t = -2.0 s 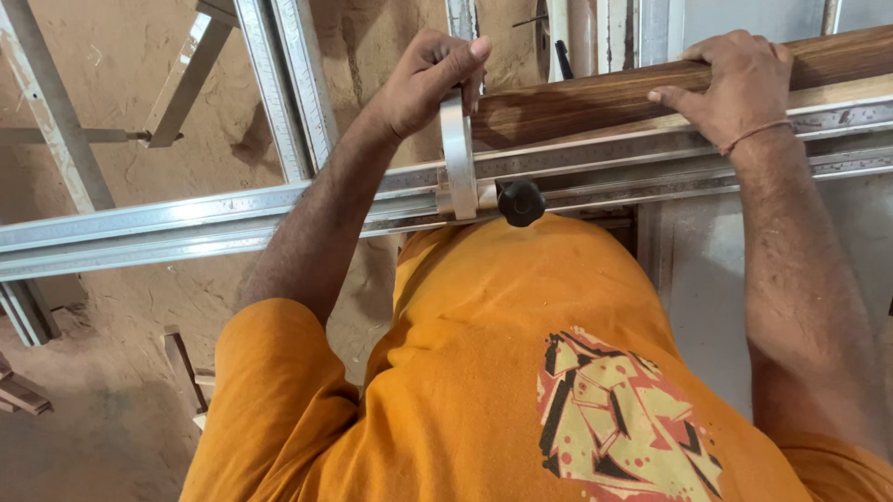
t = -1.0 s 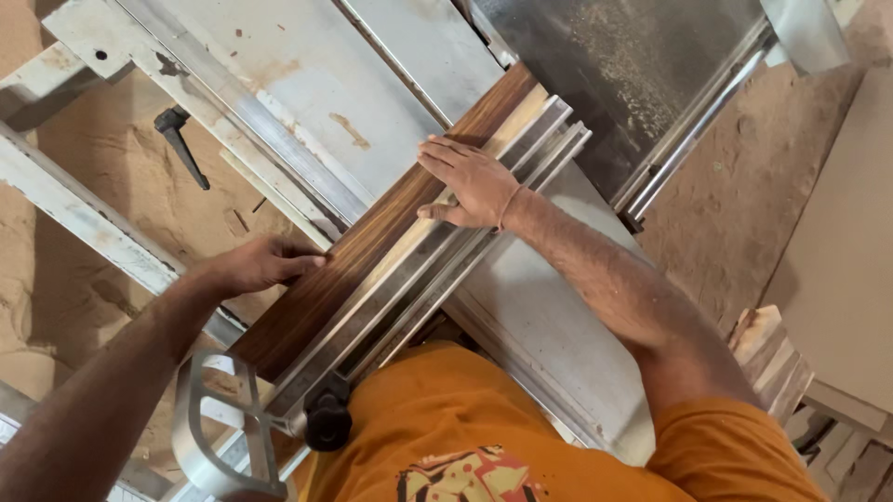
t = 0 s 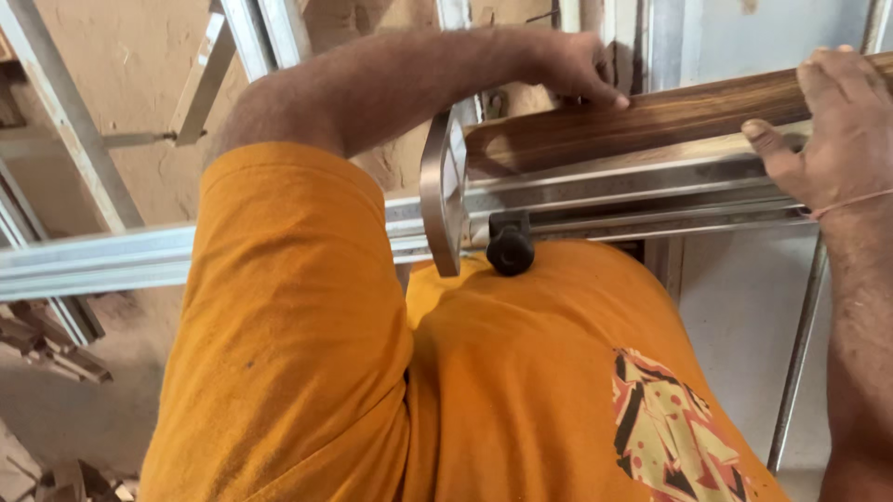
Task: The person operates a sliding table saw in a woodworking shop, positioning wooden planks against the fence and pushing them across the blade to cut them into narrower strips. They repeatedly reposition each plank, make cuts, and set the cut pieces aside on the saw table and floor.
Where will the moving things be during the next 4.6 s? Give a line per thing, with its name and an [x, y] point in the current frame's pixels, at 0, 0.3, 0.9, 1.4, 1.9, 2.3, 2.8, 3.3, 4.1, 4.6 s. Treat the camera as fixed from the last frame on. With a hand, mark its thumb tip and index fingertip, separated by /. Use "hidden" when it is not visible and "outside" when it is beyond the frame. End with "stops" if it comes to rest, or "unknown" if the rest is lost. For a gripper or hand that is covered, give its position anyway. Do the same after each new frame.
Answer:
dark wooden plank with pale edge: [705, 114] [706, 116] [690, 117] [695, 122] [694, 112] [695, 110] [697, 109] outside outside [784, 90]
sliding saw table with aluminium fence: [760, 188] [760, 188] [791, 186] [789, 184] [779, 181] [770, 182] [782, 174] [843, 206] stops
left hand: [621, 104]/[603, 100] [610, 112]/[602, 106] [579, 115]/[563, 116] [573, 115]/[554, 116] [581, 106]/[564, 108] [585, 102]/[565, 100] [596, 101]/[573, 105] [728, 46]/[652, 60] outside [569, 92]/[554, 58]
right hand: [747, 135]/[810, 93] [730, 135]/[796, 92] [720, 137]/[775, 140] [720, 138]/[770, 142] [724, 129]/[775, 136] [728, 126]/[782, 137] [731, 125]/[781, 134] [869, 134]/outside [738, 53]/outside [743, 105]/[817, 28]

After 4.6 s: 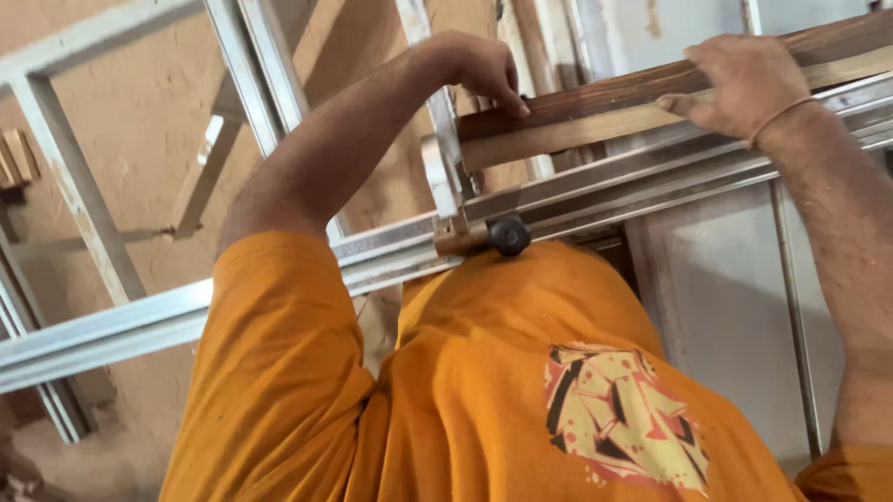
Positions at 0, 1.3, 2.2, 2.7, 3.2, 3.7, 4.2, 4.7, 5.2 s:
dark wooden plank with pale edge: [684, 95] [684, 133] [639, 133] [634, 137] [635, 132] [631, 123] [633, 61] outside outside
left hand: [525, 120]/[509, 102] [554, 147]/[553, 145] [535, 154]/[535, 155] [535, 151]/[534, 153] [536, 149]/[534, 148] [534, 141]/[532, 140] [530, 87]/[528, 67] [837, 334]/[824, 302] [628, 501]/[636, 495]
right hand: [660, 114]/[694, 54] [671, 152]/[709, 94] [679, 143]/[716, 130] [681, 140]/[715, 128] [681, 139]/[716, 129] [678, 135]/[716, 117] [649, 281]/[658, 281] [683, 431]/[724, 425] outside

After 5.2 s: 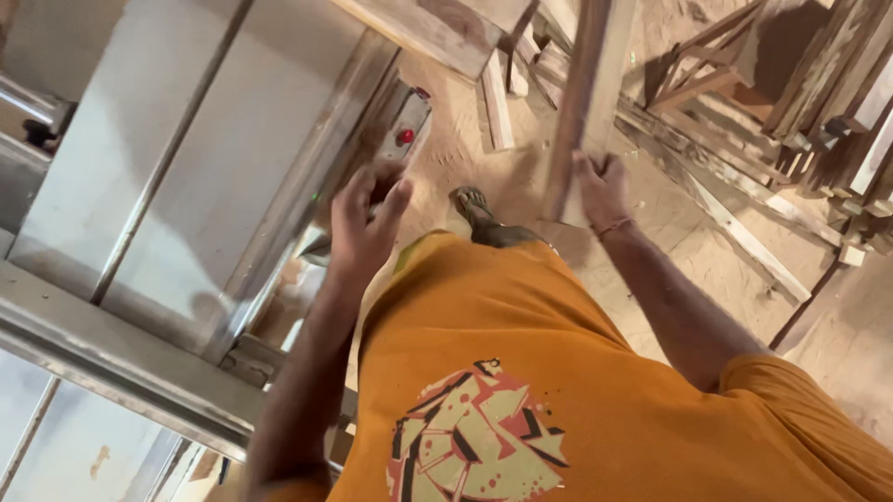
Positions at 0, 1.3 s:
wide streaked wooden board: [440, 25] outside
left hand: [403, 188]/[398, 172] [405, 189]/[406, 189]
right hand: [574, 154]/[583, 167] outside

